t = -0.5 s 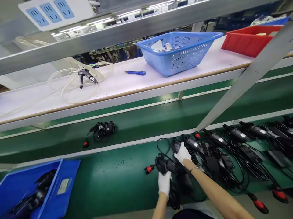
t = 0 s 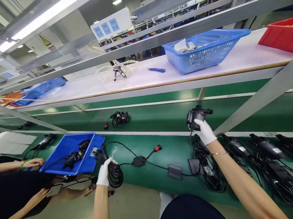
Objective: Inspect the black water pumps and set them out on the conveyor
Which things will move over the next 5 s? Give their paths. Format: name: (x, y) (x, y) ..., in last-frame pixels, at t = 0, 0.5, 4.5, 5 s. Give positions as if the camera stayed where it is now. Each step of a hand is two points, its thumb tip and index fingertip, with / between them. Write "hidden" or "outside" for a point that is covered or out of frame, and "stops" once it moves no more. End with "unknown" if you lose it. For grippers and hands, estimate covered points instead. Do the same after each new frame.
black water pump with power cord: (197, 118) (190, 133) (164, 144) (164, 145)
left hand: (113, 157)/(113, 160) (149, 156)/(145, 150) (158, 143)/(167, 145) (157, 143)/(166, 145)
right hand: (193, 120)/(193, 117) (186, 141)/(191, 128) unknown

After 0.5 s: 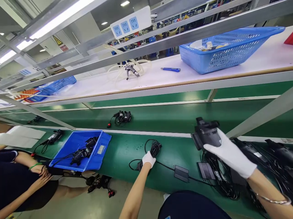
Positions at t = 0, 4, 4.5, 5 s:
black water pump with power cord: (207, 134) (180, 144) (182, 146) (185, 150)
left hand: (158, 157)/(153, 150) (172, 143)/(184, 145) (173, 143)/(182, 146) (170, 136)/(180, 136)

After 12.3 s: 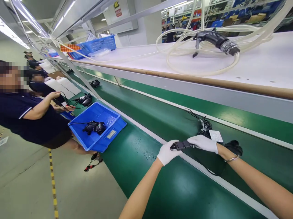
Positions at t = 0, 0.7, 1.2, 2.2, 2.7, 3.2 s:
left hand: (181, 153)/(177, 141) (176, 125)/(178, 132) (171, 121)/(172, 129) (161, 127)/(157, 120) (161, 126)/(160, 124) (178, 129)/(176, 126)
right hand: (186, 140)/(194, 148) (189, 129)/(186, 128) (183, 125)/(180, 124) (179, 119)/(181, 120) (205, 150)/(206, 148) outside

